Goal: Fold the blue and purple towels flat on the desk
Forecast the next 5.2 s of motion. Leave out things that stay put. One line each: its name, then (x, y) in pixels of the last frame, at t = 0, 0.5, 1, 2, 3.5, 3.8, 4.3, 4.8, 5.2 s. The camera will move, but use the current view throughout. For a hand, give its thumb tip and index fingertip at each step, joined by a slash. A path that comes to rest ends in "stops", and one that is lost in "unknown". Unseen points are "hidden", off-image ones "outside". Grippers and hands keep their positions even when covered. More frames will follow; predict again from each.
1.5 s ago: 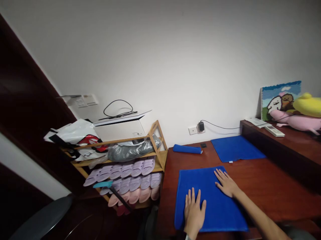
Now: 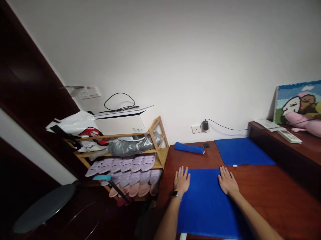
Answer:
left hand: (190, 174)/(188, 167) (184, 173)/(183, 166) (215, 178)/(212, 170) (209, 181)/(205, 171) (202, 200)/(197, 187) (184, 206)/(179, 192) (214, 205)/(211, 190) (187, 203)/(184, 190) (184, 205)/(180, 192)
right hand: (219, 175)/(221, 167) (218, 175)/(219, 167) (219, 176)/(220, 168) (220, 182)/(222, 173) (224, 197)/(226, 185) (224, 200)/(226, 187) (224, 207)/(225, 193) (225, 208)/(226, 194) (221, 187)/(222, 177)

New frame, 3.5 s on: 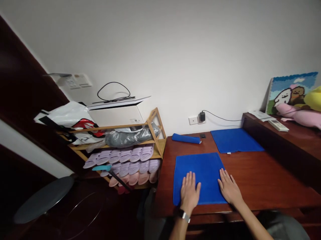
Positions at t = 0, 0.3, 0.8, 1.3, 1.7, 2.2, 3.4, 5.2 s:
blue towel: (201, 177) (201, 177) (201, 177) (201, 177) (201, 177) (201, 177) (201, 177) (206, 190)
left hand: (198, 184)/(194, 173) (182, 189)/(178, 178) (209, 187)/(207, 174) (185, 187)/(181, 176) (182, 189)/(178, 178) (216, 176)/(211, 165) (193, 166)/(190, 157) unknown
right hand: (218, 180)/(220, 170) (218, 182)/(219, 172) (218, 188)/(219, 177) (218, 189)/(220, 178) (216, 172)/(217, 164) (216, 171)/(216, 163) (211, 160)/(213, 154) (255, 217)/(242, 206)

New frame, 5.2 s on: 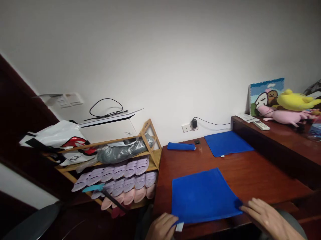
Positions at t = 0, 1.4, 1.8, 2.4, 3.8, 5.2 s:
blue towel: (202, 195) (224, 138) (225, 141) (228, 144) stops
blue towel: (182, 147) (182, 147) (182, 147) (182, 147) (190, 173) (198, 193)
right hand: (252, 218)/(239, 208) (248, 146)/(246, 146) (253, 149)/(248, 149) (199, 152)/(197, 147) (194, 190)/(192, 185) (240, 147)/(239, 142)

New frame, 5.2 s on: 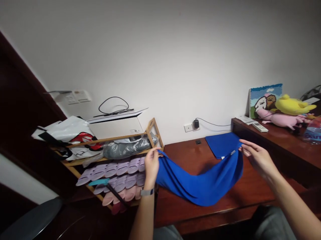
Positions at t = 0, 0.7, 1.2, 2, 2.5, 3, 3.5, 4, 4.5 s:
blue towel: (202, 187) (213, 185) (210, 183) (203, 169) (197, 169) (224, 195) (209, 144) (211, 177) (213, 185)
left hand: (158, 151)/(159, 149) (209, 147)/(210, 152) (217, 140)/(216, 149) (185, 109)/(177, 119) (134, 133)/(120, 137) (151, 165)/(149, 167) (147, 149)/(145, 150) (164, 205)/(165, 206) (162, 216)/(163, 215)
right hand: (241, 145)/(240, 141) (209, 160)/(210, 152) (214, 155)/(212, 150) (225, 162)/(223, 158) unknown

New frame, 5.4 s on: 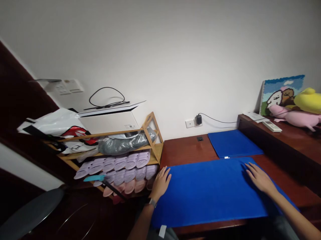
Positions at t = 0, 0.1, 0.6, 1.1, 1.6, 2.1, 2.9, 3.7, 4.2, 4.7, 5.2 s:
right hand: (247, 171)/(246, 165) (244, 168)/(243, 162) (244, 166)/(245, 159) unknown

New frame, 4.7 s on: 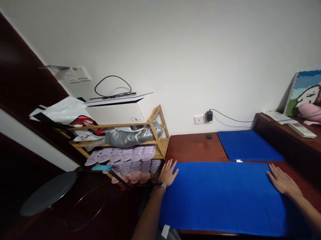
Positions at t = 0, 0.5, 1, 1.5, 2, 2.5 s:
left hand: (177, 169)/(176, 160) (177, 168)/(176, 160) (198, 183)/(198, 172) (175, 183)/(172, 173) (202, 175)/(200, 165) (179, 170)/(175, 162)
right hand: (266, 173)/(267, 163) (247, 169)/(248, 161) (215, 180)/(213, 170) (272, 184)/(271, 174) (227, 174)/(226, 164) (261, 171)/(262, 163)

